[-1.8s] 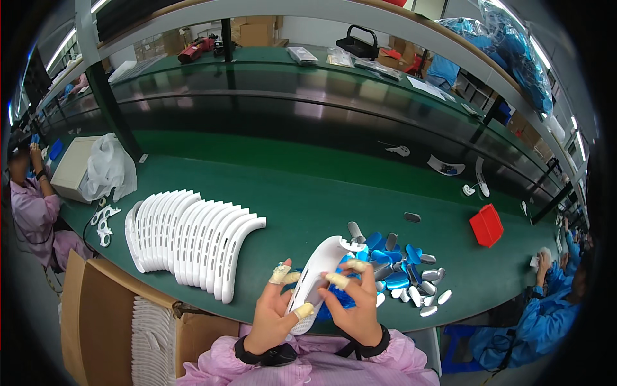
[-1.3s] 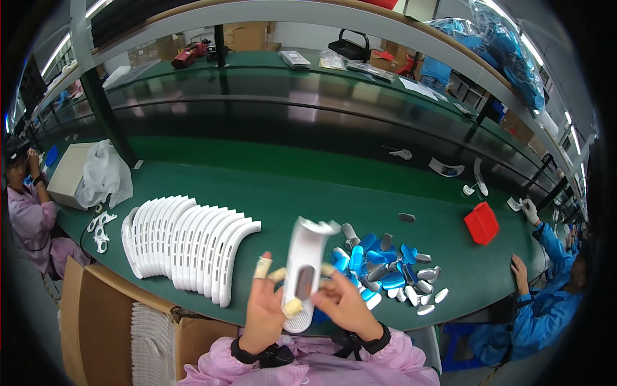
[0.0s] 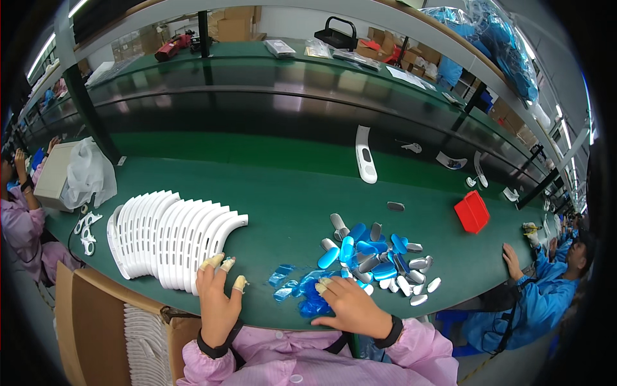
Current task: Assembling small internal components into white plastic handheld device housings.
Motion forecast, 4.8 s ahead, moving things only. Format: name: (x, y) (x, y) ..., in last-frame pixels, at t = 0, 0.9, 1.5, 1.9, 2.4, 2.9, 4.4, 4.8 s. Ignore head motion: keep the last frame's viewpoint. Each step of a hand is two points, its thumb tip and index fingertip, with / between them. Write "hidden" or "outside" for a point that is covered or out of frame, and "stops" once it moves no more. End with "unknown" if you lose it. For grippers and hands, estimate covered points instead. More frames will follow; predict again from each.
white curved plastic housing: (218, 241) (218, 241) (218, 241) (218, 248) (221, 248) (227, 246) (245, 250) (245, 250)
nested stack of white housings: (169, 239) (169, 239) (175, 237) (172, 239) (177, 238) (179, 239) (189, 245) (189, 245)
wad of blue film: (314, 292) (367, 260) (398, 345) hidden hidden hidden hidden hidden
blue film scraps: (283, 282) (283, 282) (283, 282) (283, 282) (279, 289) (284, 287) (394, 359) hidden
left hand: (240, 282)/(231, 263) (218, 271)/(211, 250) (112, 219)/(103, 216) (118, 221)/(120, 219) (121, 223)/(118, 221) (124, 222)/(123, 223) (108, 231)/(101, 218) (251, 289)/(256, 272)
right hand: (319, 318)/(319, 288) (374, 255)/(369, 250) (406, 347)/(404, 345) (383, 329)/(382, 318) (285, 294)/(272, 271) (300, 296)/(295, 291) (408, 341)/(407, 336) (342, 282)/(338, 272)

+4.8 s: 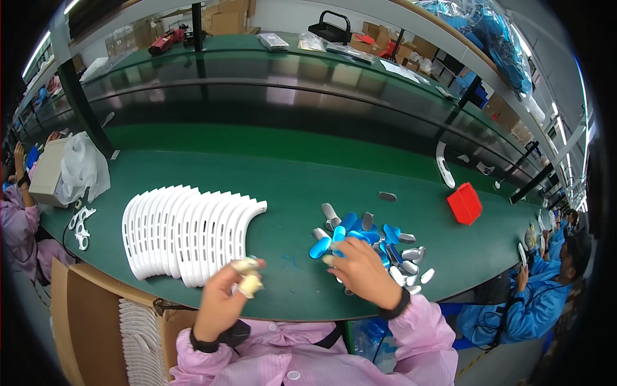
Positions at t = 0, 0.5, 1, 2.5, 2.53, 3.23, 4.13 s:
white curved plastic housing: (240, 236) (240, 236) (240, 236) (240, 236) (240, 236) (253, 239) (295, 267)
grey oval insert: hidden hidden (306, 278) (322, 275) (323, 274) (318, 268) (309, 275)
left hand: (246, 280)/(251, 263) (289, 293)/(294, 273) (299, 298)/(300, 269) (287, 274)/(292, 265) (287, 268)/(290, 258) (254, 276)/(251, 246) (296, 293)/(297, 285)
right hand: (337, 272)/(332, 263) (325, 256)/(322, 254) (306, 288)/(309, 281) (329, 268)/(317, 260) (332, 267)/(320, 258) (323, 267)/(320, 252) (317, 267)/(307, 257)

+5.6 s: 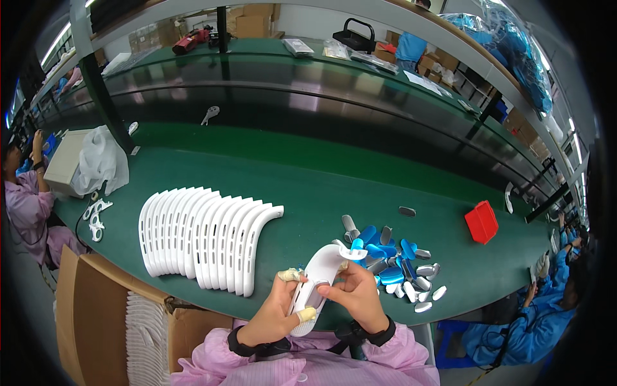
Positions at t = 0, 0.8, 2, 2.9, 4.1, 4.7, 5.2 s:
white curved plastic housing: (316, 282) (309, 272) (398, 150) stops
grey oval insert: (316, 294) hidden (350, 162) hidden hidden hidden hidden
grey oval insert: hidden hidden hidden (317, 283) (311, 285) (315, 295) (338, 270)
left hand: (313, 313)/(305, 276) (310, 304)/(298, 269) (267, 283)/(267, 260) (315, 303)/(316, 273) (307, 299)/(309, 285) (307, 314)/(307, 310) (262, 281)/(254, 250)
right hand: (321, 289)/(327, 261) (313, 289)/(319, 280) (354, 200)/(352, 197) (311, 295)/(319, 287) (323, 291)/(331, 270) (323, 285)/(314, 290) (351, 264)/(344, 261)

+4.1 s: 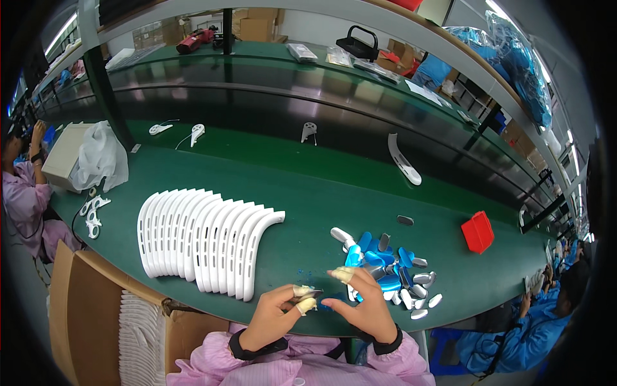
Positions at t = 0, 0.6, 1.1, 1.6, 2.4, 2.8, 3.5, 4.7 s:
white curved plastic housing: (254, 248) (254, 248) (254, 248) (296, 261) (314, 275) (314, 281) (328, 209) (435, 185)
grey oval insert: (312, 291) (317, 301) (340, 277) (320, 277) (310, 290) (311, 293) (328, 206) hidden
left hand: (308, 305)/(311, 291) (309, 320)/(309, 316) (263, 286)/(256, 255) (276, 296)/(256, 247) (304, 305)/(286, 263) (309, 308)/(285, 264) (260, 276)/(256, 255) (310, 306)/(307, 277)
right hand: (325, 298)/(334, 277) (325, 292)/(316, 296) (353, 272)/(347, 269) (333, 274)/(330, 266) (318, 288)/(321, 278) (319, 285)/(332, 258) (343, 233)/(337, 228) (308, 298)/(309, 292)

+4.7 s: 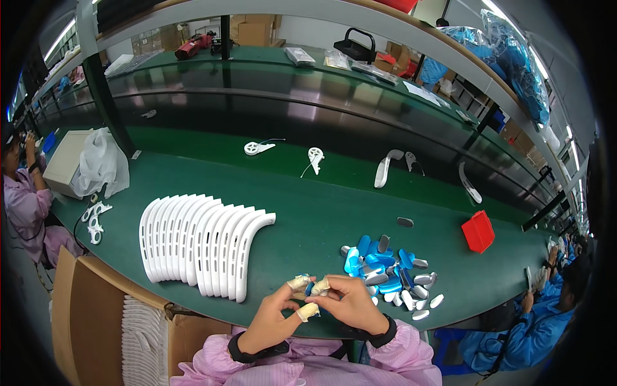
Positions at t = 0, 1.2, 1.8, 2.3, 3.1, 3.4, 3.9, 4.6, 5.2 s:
white curved plastic housing: (245, 249) (245, 249) (245, 249) (261, 248) (303, 275) (302, 277) (304, 288) (434, 181) (434, 181)
grey oval insert: (310, 289) (313, 300) (332, 283) (320, 283) (306, 288) (304, 290) (304, 300) (434, 180) (434, 180)
left hand: (313, 308)/(310, 279) (300, 299)/(301, 300) (254, 282)/(247, 254) (250, 284)/(251, 244) (292, 314)/(285, 263) (297, 313)/(290, 263) (305, 312)/(283, 262) (248, 285)/(245, 263) (263, 284)/(261, 267)
right hand: (311, 300)/(312, 294) (327, 296)/(323, 290) (339, 285)/(338, 270) (330, 280)/(328, 264) (313, 289)/(311, 271) (311, 292)/(308, 276) (316, 291)/(319, 271) (355, 224)/(355, 213) (357, 265)/(351, 261)

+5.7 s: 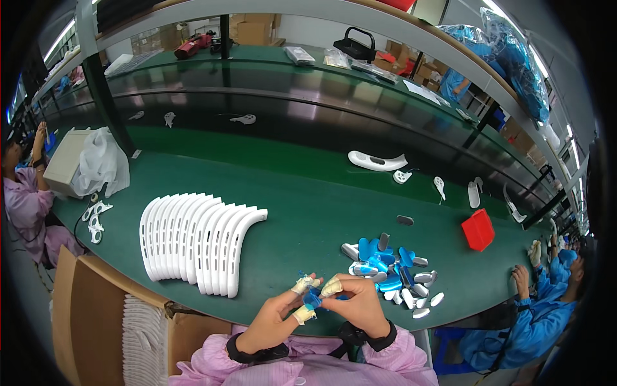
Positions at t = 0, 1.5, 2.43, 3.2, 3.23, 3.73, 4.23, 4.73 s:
white curved plastic housing: (236, 246) (236, 246) (236, 246) (236, 246) (236, 246) (262, 243) (311, 272) (319, 276)
grey oval insert: (313, 297) (309, 290) (324, 285) (334, 278) (334, 278) (320, 277) (311, 285) (314, 289)
left hand: (309, 312)/(310, 275) (298, 298)/(298, 285) (311, 307)/(312, 295) (256, 284)/(252, 255) (247, 283)/(239, 252) (248, 281)/(247, 244) (296, 310)/(278, 261) (307, 306)/(285, 262)
right hand: (317, 302)/(318, 295) (333, 304)/(337, 295) (336, 281)/(335, 273) (342, 274)/(337, 278) (343, 274)/(337, 277) (330, 276)/(331, 259) (319, 287)/(320, 268) (324, 286)/(330, 268)

